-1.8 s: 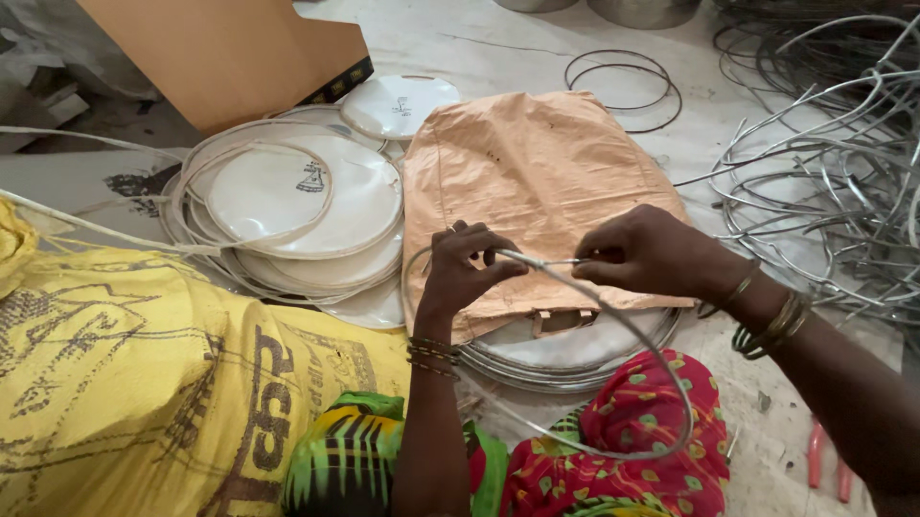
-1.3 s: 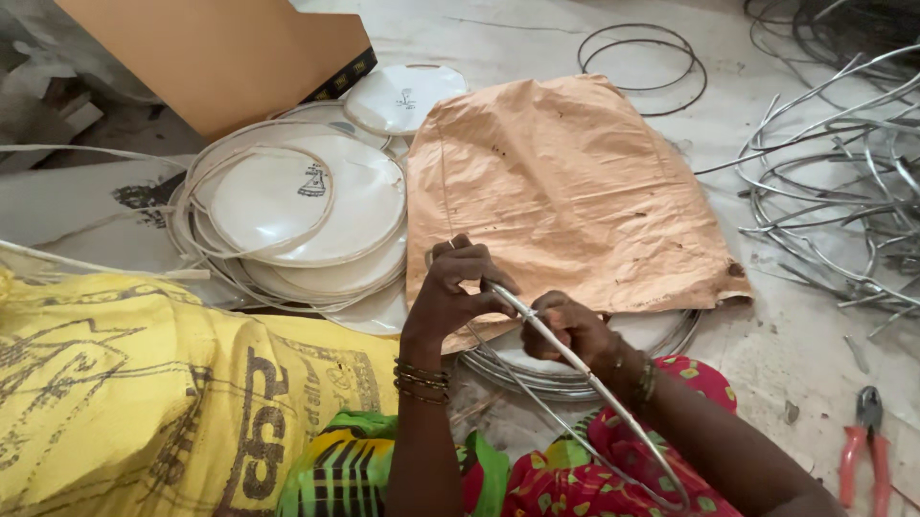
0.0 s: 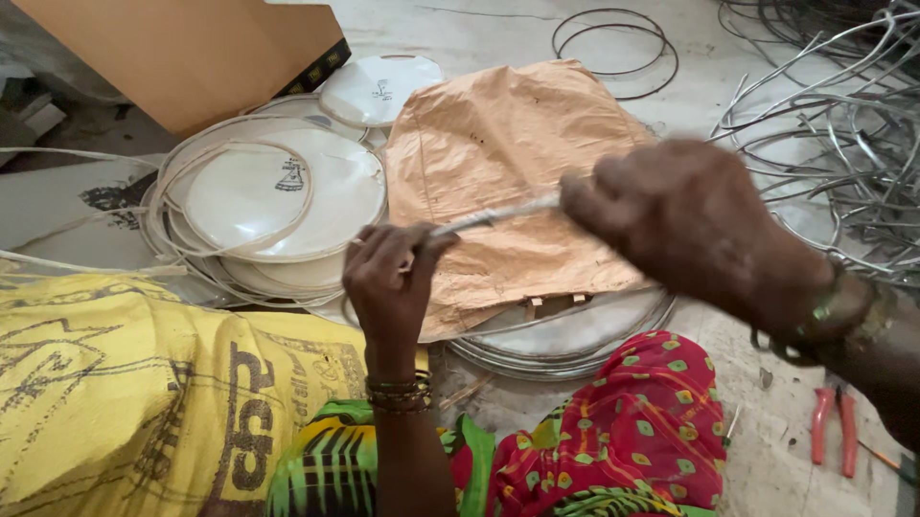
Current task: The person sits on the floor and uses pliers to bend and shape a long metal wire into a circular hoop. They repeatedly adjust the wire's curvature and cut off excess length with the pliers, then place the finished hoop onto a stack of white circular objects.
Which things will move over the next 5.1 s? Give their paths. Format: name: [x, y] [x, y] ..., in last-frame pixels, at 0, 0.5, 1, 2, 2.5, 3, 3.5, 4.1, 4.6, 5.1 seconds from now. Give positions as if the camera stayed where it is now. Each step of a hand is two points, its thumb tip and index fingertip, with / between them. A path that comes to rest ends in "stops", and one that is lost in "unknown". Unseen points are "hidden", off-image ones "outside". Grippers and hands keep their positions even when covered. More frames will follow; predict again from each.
silver metal wire hoop: [503, 230] [539, 162] [534, 219] [562, 232] [524, 195] [515, 199] [505, 205] [505, 202] [498, 194] [506, 195]
red-handled pliers: [834, 416] [834, 416] [834, 416] [834, 416] [836, 394] [635, 381] [584, 395] [569, 398] [559, 378] [555, 380]
left hand: [454, 234]/[438, 229] [476, 224]/[486, 222] [557, 283]/[566, 282] [508, 223]/[515, 200] [502, 167]/[508, 153] [493, 183]/[501, 170] [478, 193]/[485, 181] [481, 200]/[488, 185] [484, 209]/[463, 191] [495, 203]/[477, 192]
right hand: [573, 199]/[603, 197] [586, 212]/[580, 208] [577, 287]/[574, 277] [826, 396]/[857, 419] [823, 388]/[824, 405] [668, 397]/[610, 370] [620, 401]/[601, 418] [603, 412]/[603, 431] [583, 389]/[560, 382] [571, 395]/[530, 375]

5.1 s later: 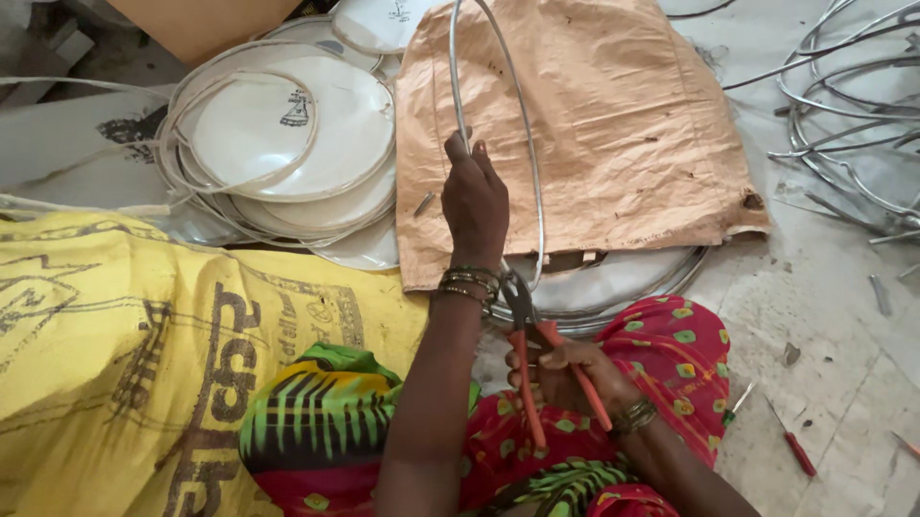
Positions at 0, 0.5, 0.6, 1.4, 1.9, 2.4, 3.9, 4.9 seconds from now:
silver metal wire hoop: [497, 138] [520, 131] [504, 129] [464, 156] [470, 137] [527, 82] [533, 39] [512, 17]
red-handled pliers: [536, 345] [561, 315] [562, 336] [529, 333] [527, 321] [568, 260] [549, 246] [564, 252]
left hand: [483, 147]/[465, 134] [504, 88]/[492, 83] [472, 72]/[447, 66] [417, 170]/[443, 158] [437, 160]/[456, 149] [532, 45]/[519, 41] [541, 57]/[529, 45] outside
right hand: [547, 363]/[510, 337] [574, 345]/[534, 309] [577, 365]/[535, 328] [544, 366]/[500, 321] [543, 350]/[505, 311] [570, 274]/[542, 253] [555, 237]/[526, 236] [559, 267]/[532, 252]

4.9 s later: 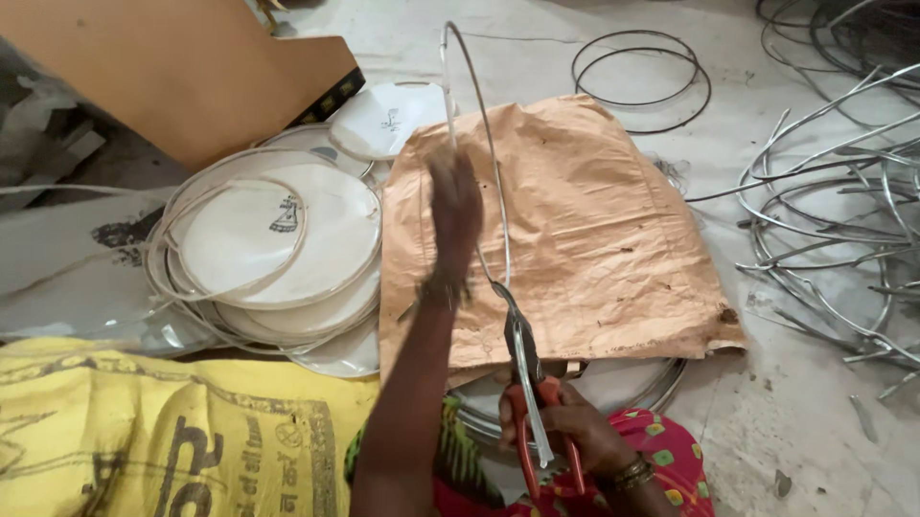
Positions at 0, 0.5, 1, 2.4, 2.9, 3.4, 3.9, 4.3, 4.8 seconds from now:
silver metal wire hoop: [480, 172] [452, 191] [467, 171] [444, 248] [447, 314] [481, 366] [482, 383] [485, 386] [488, 406]
red-handled pliers: [535, 395] [501, 360] [514, 346] [611, 355] [652, 343] [621, 363] [618, 391] [636, 405] [670, 478]
left hand: [471, 153]/[458, 131] [459, 195]/[470, 183] [478, 169]/[468, 164] [470, 215]/[494, 193] [474, 233]/[497, 215] [485, 296]/[508, 322] [554, 403]/[547, 386] [563, 418]/[554, 415] [602, 456]/[587, 450]
right hand: [529, 415]/[503, 391] [500, 375]/[468, 331] [514, 342]/[491, 329] [590, 368]/[592, 320] [626, 349]/[617, 302] [637, 380]/[635, 363] [637, 410]/[614, 380] [665, 420]/[654, 398] [724, 484]/[726, 473]

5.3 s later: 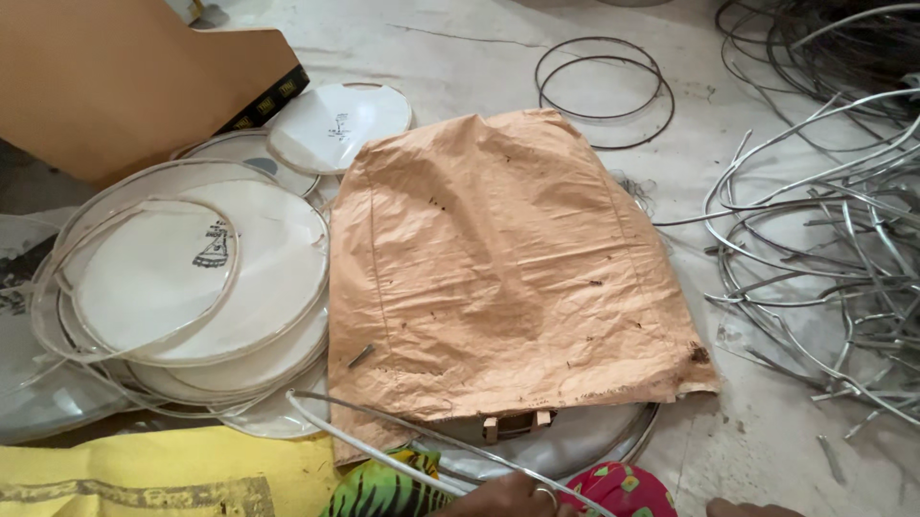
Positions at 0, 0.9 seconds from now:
red-handled pliers: outside [644, 467]
left hand: [559, 511]/[552, 505] [519, 464]/[479, 456]
right hand: outside [680, 491]/[637, 450]

